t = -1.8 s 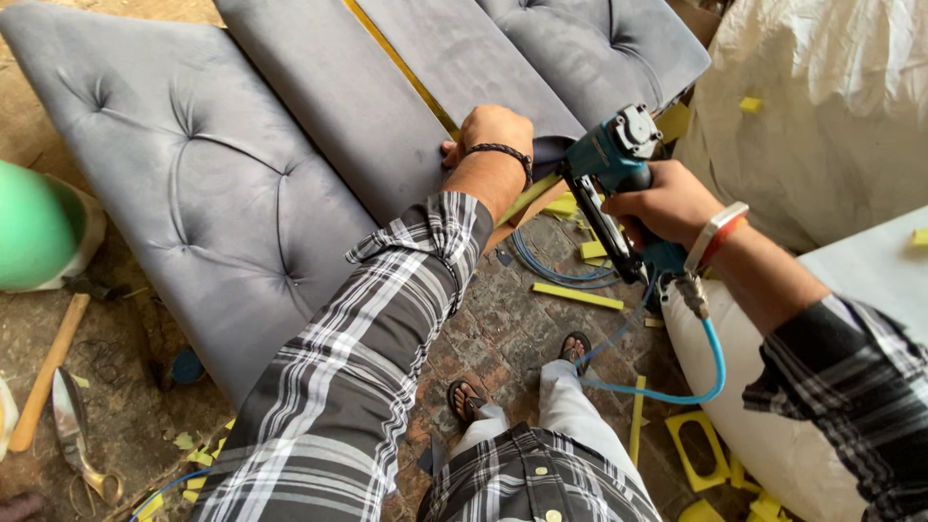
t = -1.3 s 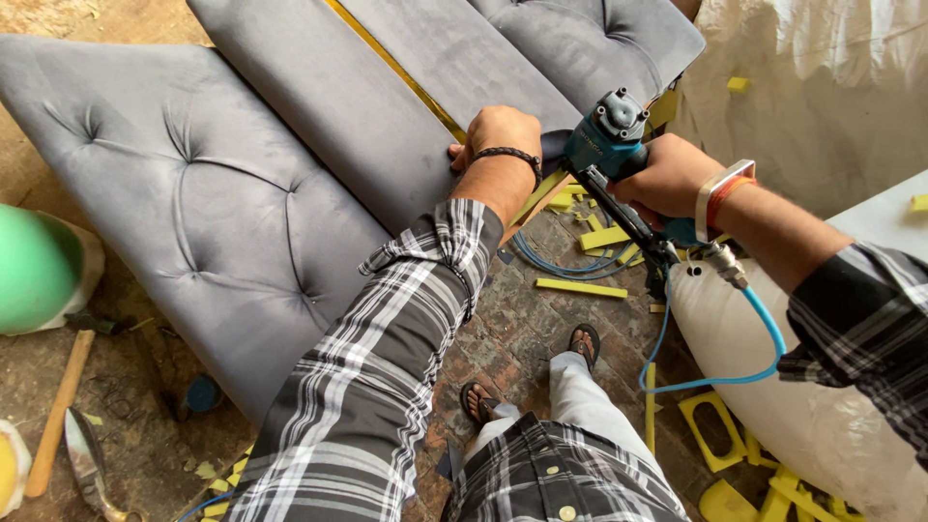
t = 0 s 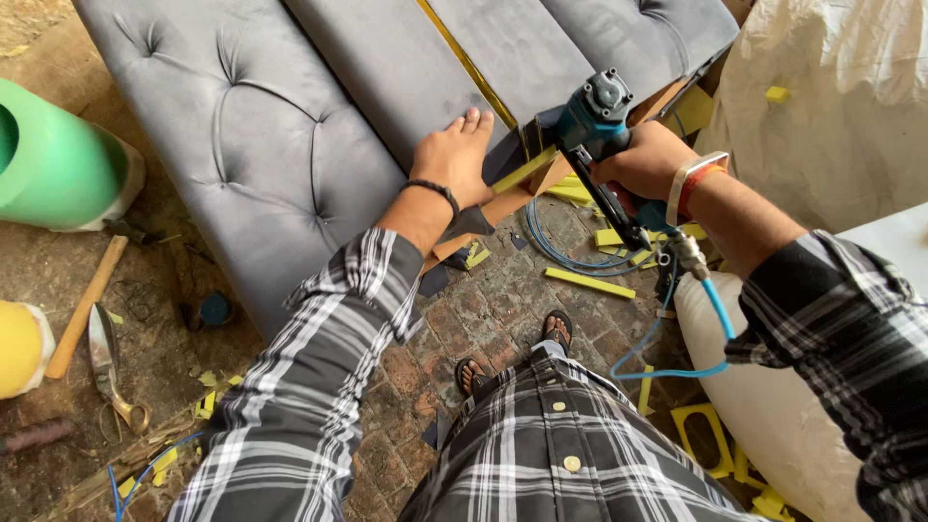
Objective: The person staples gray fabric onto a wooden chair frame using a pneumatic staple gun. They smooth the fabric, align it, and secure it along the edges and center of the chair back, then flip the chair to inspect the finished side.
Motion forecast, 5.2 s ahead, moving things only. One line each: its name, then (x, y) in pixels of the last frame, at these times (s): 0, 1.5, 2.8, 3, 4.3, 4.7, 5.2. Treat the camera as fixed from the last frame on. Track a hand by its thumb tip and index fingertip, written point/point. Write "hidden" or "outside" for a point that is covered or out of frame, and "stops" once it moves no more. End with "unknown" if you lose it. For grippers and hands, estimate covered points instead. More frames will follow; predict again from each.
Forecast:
blue pneumatic staple gun: (603, 148) (507, 219) (630, 146) (612, 143) (626, 170) (633, 156) (660, 162)
left hand: (484, 194)/(482, 112) (489, 156)/(509, 110) (571, 141)/(573, 70) (569, 150)/(567, 69) (551, 162)/(556, 87) (547, 164)/(557, 87) (561, 163)/(565, 83)
right hand: (596, 176)/(612, 188) (514, 251)/(529, 262) (575, 157)/(594, 152) (562, 151)/(576, 148) (608, 179)/(581, 180) (606, 177)/(584, 183) (629, 183)/(619, 187)

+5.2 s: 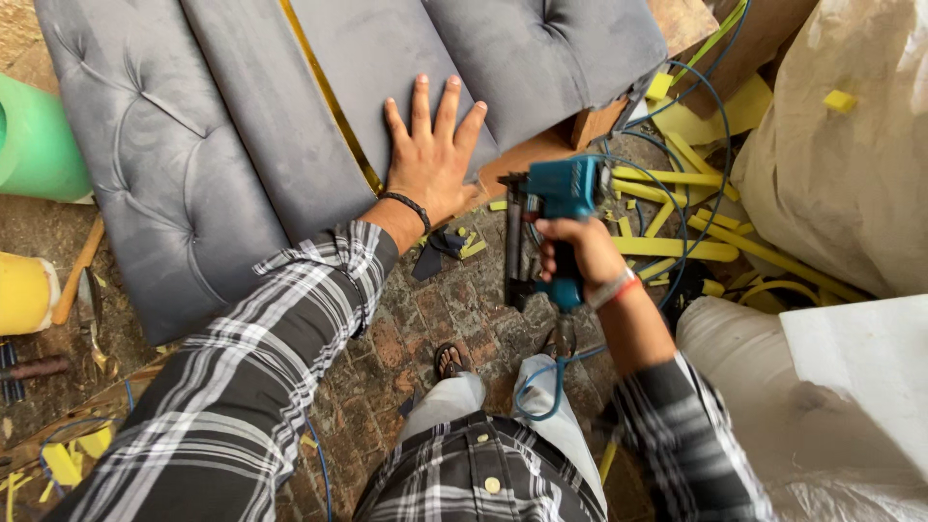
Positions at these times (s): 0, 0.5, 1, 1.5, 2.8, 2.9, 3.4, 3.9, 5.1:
blue pneumatic staple gun: (555, 215) (470, 41) (427, 71) (427, 71) (376, 291) (377, 293) (383, 307) (455, 322) (484, 273)
left hand: (479, 190)/(478, 101) (361, 172)/(357, 118) (373, 211)/(364, 153) (357, 256)/(326, 160) (347, 241)/(323, 163) (348, 242)/(326, 165) (361, 259)/(358, 165) (419, 183)/(409, 127) (437, 208)/(453, 149)
right hand: (541, 228)/(536, 228) (473, 70)/(458, 4) (387, 274)/(377, 288) (361, 242)/(363, 258) (384, 308)/(394, 304) (385, 309)/(396, 304) (392, 321)/(402, 313) (449, 315)/(460, 324) (480, 279)/(474, 256)

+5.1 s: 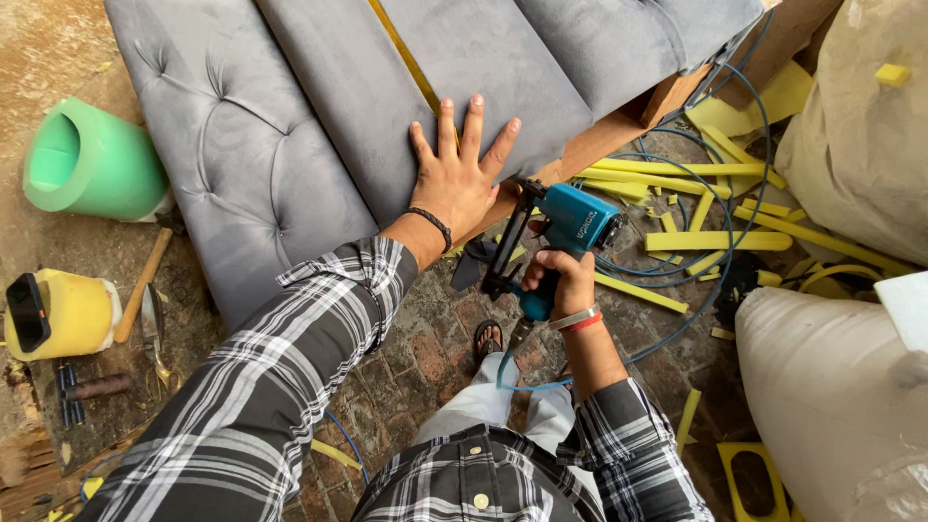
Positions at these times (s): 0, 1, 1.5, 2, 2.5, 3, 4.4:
blue pneumatic staple gun: (555, 244) (499, 259) (486, 278) (459, 277) (482, 247) (582, 250) (561, 219)
left hand: (494, 187)/(515, 118) (441, 224)/(459, 146) (435, 216)/(451, 145) (438, 201)/(454, 144) (442, 196)/(456, 140) (523, 153)/(541, 95) (505, 134)/(529, 96)
right hand: (544, 256)/(535, 235) (518, 251)/(489, 239) (505, 269)/(474, 267) (480, 272)/(453, 268) (486, 256)/(463, 263) (559, 275)/(559, 254) (548, 250)/(555, 243)

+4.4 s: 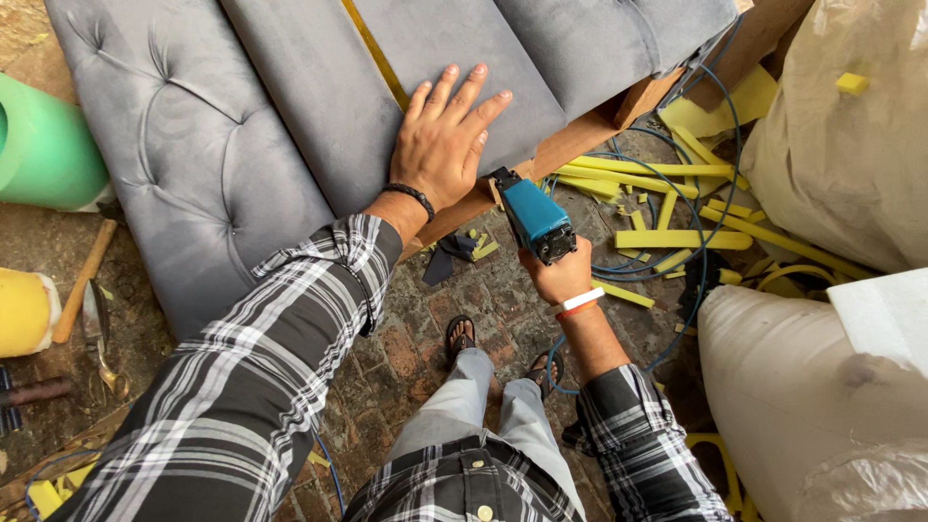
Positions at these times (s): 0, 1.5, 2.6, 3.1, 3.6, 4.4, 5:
blue pneumatic staple gun: (536, 220) (711, 185) outside outside stops
gray upholstered chair frame with gold strip: (380, 61) (380, 61) (380, 61) (302, 21) (319, 78) outside outside
left hand: (481, 132)/(506, 92) (524, 122)/(519, 50) (425, 59)/(379, 33) (405, 73)/(362, 45) (419, 155)/(402, 219) (394, 144)/(369, 175) (398, 222)/(332, 210)
right hand: (523, 251)/(530, 244) (681, 224)/(695, 236) outside outside outside outside (504, 82)/(551, 27)

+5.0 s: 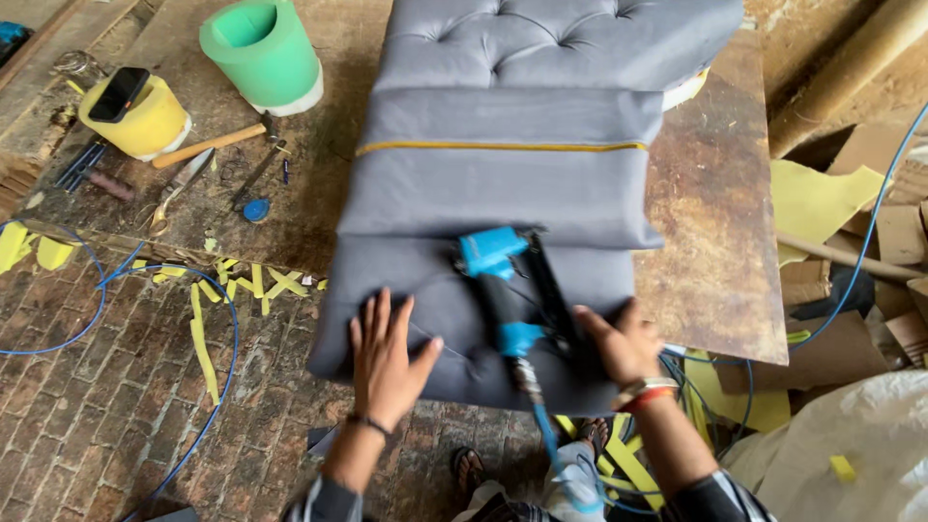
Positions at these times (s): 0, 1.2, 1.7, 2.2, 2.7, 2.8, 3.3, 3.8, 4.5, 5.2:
blue pneumatic staple gun: (510, 290) (478, 234) (607, 254) (614, 237) stops
gray upholstered chair frame with gold strip: (505, 152) (451, 115) (437, 120) (433, 120) (431, 116) (428, 115) (413, 130) (423, 132) stops
left hand: (436, 341)/(403, 297) (559, 312)/(518, 280) (472, 301)/(430, 251) (461, 300)/(432, 257) (460, 298)/(432, 258) (461, 300)/(433, 260) (403, 315)/(385, 282) (467, 249)/(473, 228) (500, 213)/(456, 185) (514, 199)/(479, 128)
right hand: (578, 313)/(637, 300) (489, 271)/(491, 252) (621, 290)/(620, 271) (562, 205)/(568, 189) (519, 176)/(510, 146) (530, 153)/(516, 146) (531, 217)/(524, 194) (531, 174)/(505, 164) (484, 173)/(486, 165) (480, 180)/(479, 175)

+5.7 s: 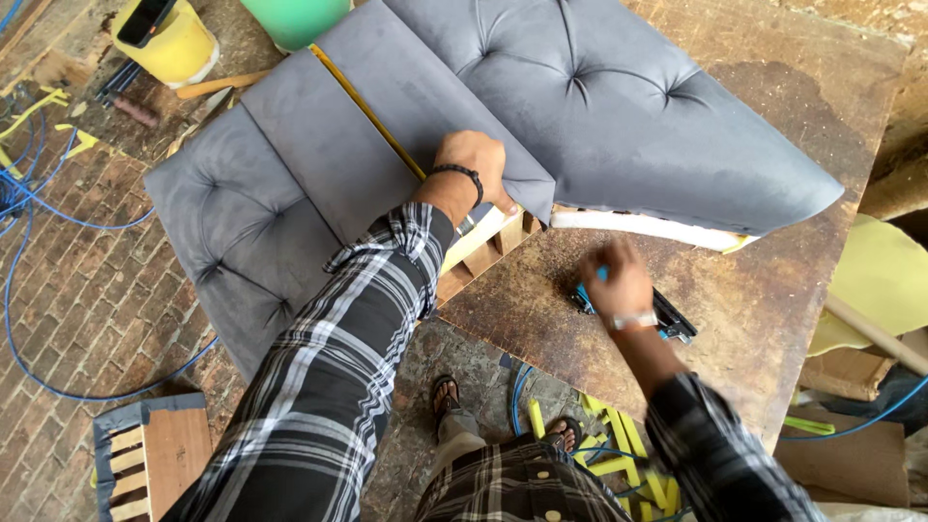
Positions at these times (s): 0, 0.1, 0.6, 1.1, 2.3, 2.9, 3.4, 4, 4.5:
blue pneumatic staple gun: (638, 304) (630, 302) (614, 304) (554, 235) (533, 246) (502, 273) (493, 275) (505, 289) (499, 275)
left hand: (510, 215)/(479, 173) (510, 215)/(483, 171) (525, 211)/(505, 148) (533, 217)/(532, 167) (497, 289)/(486, 204) (488, 241)/(493, 214) (493, 243)/(493, 222) (494, 246)/(491, 219) (491, 243)/(487, 216)
right hand: (585, 263)/(596, 263) (579, 328)/(610, 299) (600, 310)/(624, 291) (561, 261)/(582, 278) (556, 248)/(570, 271) (520, 272)/(532, 283) (515, 282)/(524, 289) (523, 291)/(531, 293) (525, 282)/(544, 296)

